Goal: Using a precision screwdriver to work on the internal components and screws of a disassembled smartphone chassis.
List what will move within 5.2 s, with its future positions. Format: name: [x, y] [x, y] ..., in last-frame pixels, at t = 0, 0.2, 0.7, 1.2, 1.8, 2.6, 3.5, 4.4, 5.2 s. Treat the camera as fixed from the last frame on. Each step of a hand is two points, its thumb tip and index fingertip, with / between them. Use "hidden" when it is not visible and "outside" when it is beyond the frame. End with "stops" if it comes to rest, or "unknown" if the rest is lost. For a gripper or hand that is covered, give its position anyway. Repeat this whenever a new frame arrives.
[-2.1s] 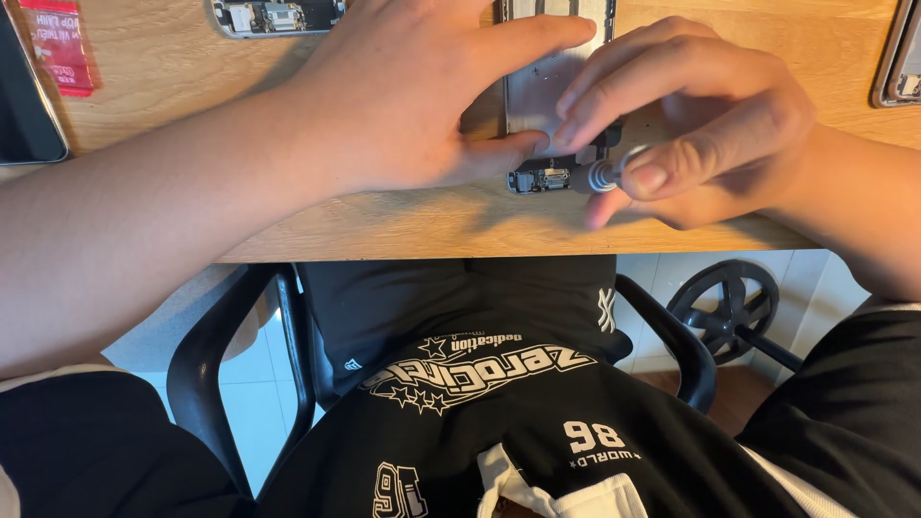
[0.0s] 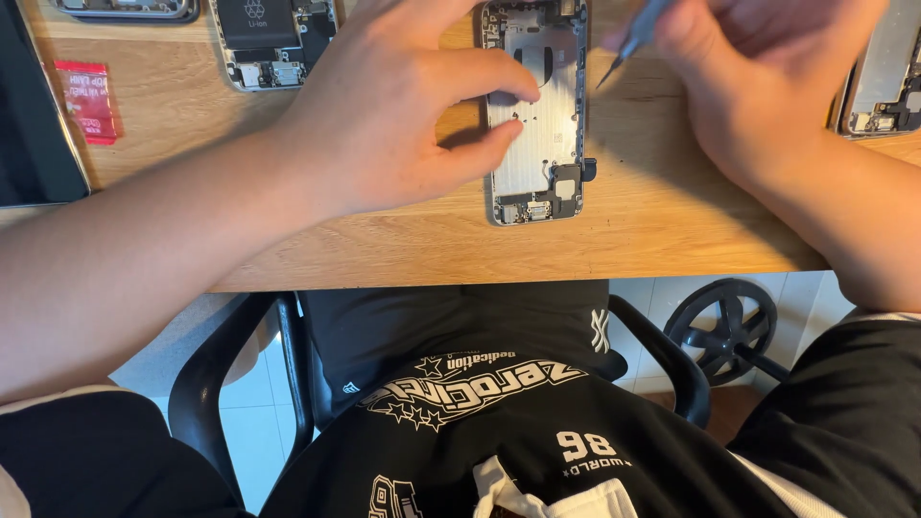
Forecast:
silver precision screwdriver: [640, 32] [651, 65] [626, 87] [628, 110] [633, 88] [633, 68] [628, 65] [578, 210] [588, 219]
left hand: [519, 124]/[531, 95] [522, 210]/[555, 40] [512, 218]/[539, 38] [514, 219]/[542, 38] [514, 223]/[551, 38] [513, 220]/[558, 42] [532, 135]/[534, 125] [514, 148]/[528, 93] [520, 150]/[538, 81]
right hand: [660, 33]/outside [634, 103]/[726, 17] [609, 128]/[674, 53] [651, 115]/[661, 109] [645, 89]/[684, 53] [634, 116]/[692, 19] [592, 125]/outside [591, 245]/[596, 220] [612, 225]/[608, 229]

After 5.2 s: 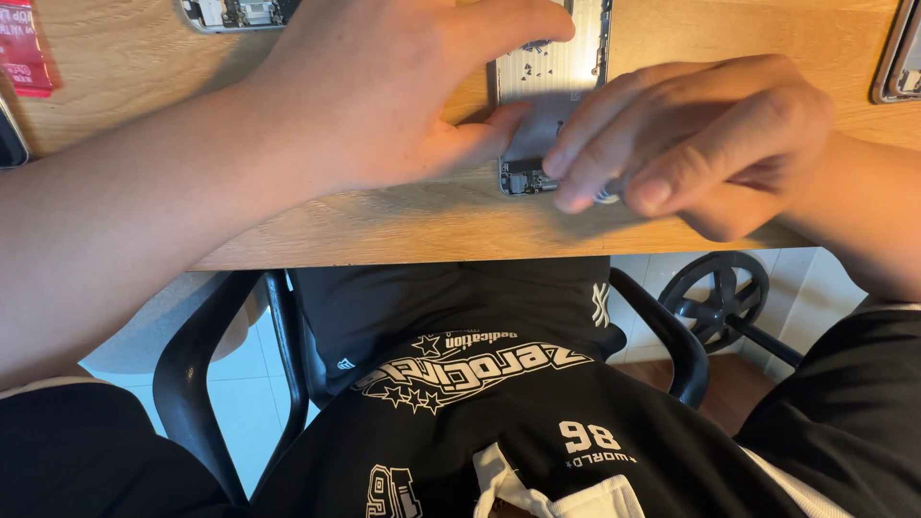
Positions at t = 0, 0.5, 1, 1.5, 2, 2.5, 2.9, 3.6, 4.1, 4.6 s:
silver precision screwdriver: [609, 191] [607, 193] [588, 180] [589, 172] [582, 182] [590, 177] [588, 182] [601, 199] [613, 188] [604, 182]
left hand: [528, 113]/[551, 30] [532, 109]/[552, 33] [523, 115]/[561, 35] [511, 104]/[551, 60] [517, 103]/[549, 59] [514, 107]/[548, 58] [514, 108]/[549, 58] [521, 117]/[551, 59] [520, 114]/[543, 61] [526, 121]/[536, 80]
right hand: [635, 198]/[633, 202] [634, 217]/[646, 210] [618, 217]/[609, 196] [625, 187]/[613, 174] [606, 204]/[598, 191] [618, 189]/[610, 186] [597, 201]/[607, 196] [637, 243]/[605, 187] [648, 222]/[643, 208] [641, 200]/[636, 200]

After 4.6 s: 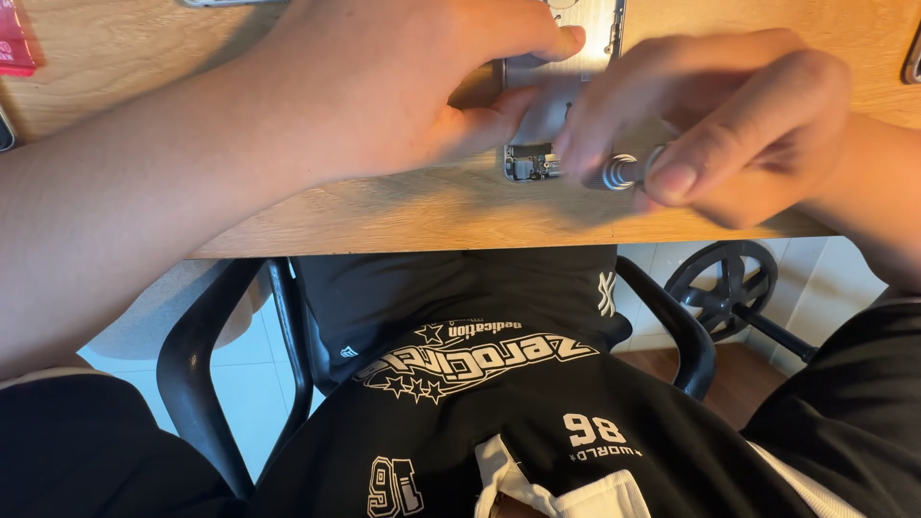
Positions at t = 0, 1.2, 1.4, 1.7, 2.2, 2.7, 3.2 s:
silver precision screwdriver: [619, 173] [623, 195] [628, 185] [627, 206] [621, 179] [609, 147] [608, 145]
left hand: [535, 109]/[547, 65] [532, 109]/[547, 61] [527, 107]/[549, 59] [521, 87]/[559, 33] [526, 105]/[550, 53] [520, 107]/[557, 39] [511, 109]/[551, 34]
right hand: [657, 192]/[653, 192] [684, 243]/[626, 179] [693, 223]/[624, 157] [675, 223]/[655, 248] [639, 222]/[661, 187] [638, 157]/[638, 144] [639, 163]/[641, 138]

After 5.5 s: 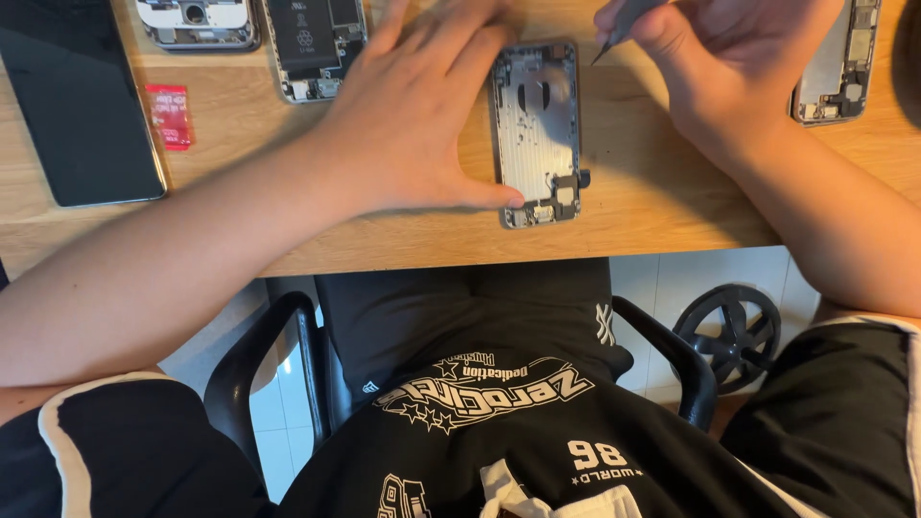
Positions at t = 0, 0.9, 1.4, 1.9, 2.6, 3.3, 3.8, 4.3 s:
silver precision screwdriver: [630, 14] [615, 31] [615, 39] [575, 108] [592, 105] [597, 107] [593, 112] [594, 116]
empty silver smartphone chassis: [537, 135] [543, 161] stops
left hand: [529, 208]/[510, 23] [531, 231]/[524, 39] [534, 233]/[525, 39] [531, 234]/[522, 41] [544, 164]/[538, 143] [544, 158]/[540, 149] stops
right hand: [640, 10]/outside [600, 73]/outside [621, 74]/[656, 1] [571, 154]/[598, 75] [579, 151]/[643, 61] [577, 157]/[646, 57] [579, 161]/[635, 69] [579, 168]/[641, 82]

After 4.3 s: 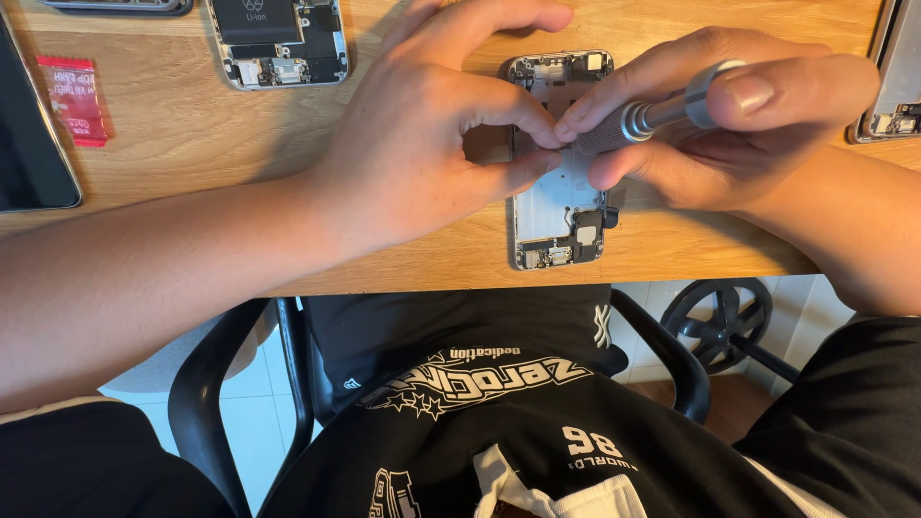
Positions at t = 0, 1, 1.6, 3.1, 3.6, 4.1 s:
silver precision screwdriver: [636, 122] [605, 176] [594, 189] [556, 198] [560, 210] [561, 218]
empty silver smartphone chassis: [561, 161] [558, 112] [552, 106] [562, 107] stops
left hand: [561, 156]/[559, 145] [527, 238]/[562, 23] [521, 244]/[566, 8] [524, 246]/[565, 21] [511, 252]/[564, 26] [524, 250]/[566, 17]
right hand: [605, 180]/[717, 87] [592, 222]/[650, 161] [588, 236]/[627, 195] [568, 224]/[575, 204] [574, 228]/[571, 221] [599, 261]/[594, 197]

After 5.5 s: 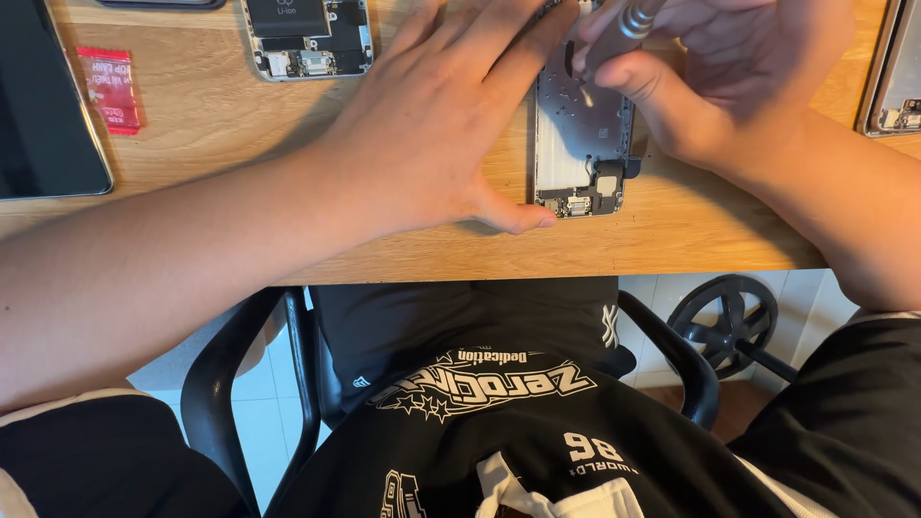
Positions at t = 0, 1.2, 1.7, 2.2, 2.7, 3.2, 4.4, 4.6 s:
silver precision screwdriver: [635, 22] hidden [647, 19] [654, 21] [663, 25] [659, 25] [601, 169] [596, 174]
left hand: [549, 228]/[565, 3] [568, 99]/[564, 81] [574, 90]/[568, 85] [578, 90]/[572, 88] [575, 94]/[573, 97] [565, 95]/[567, 94] [555, 193]/[577, 60] [556, 188]/[573, 63]

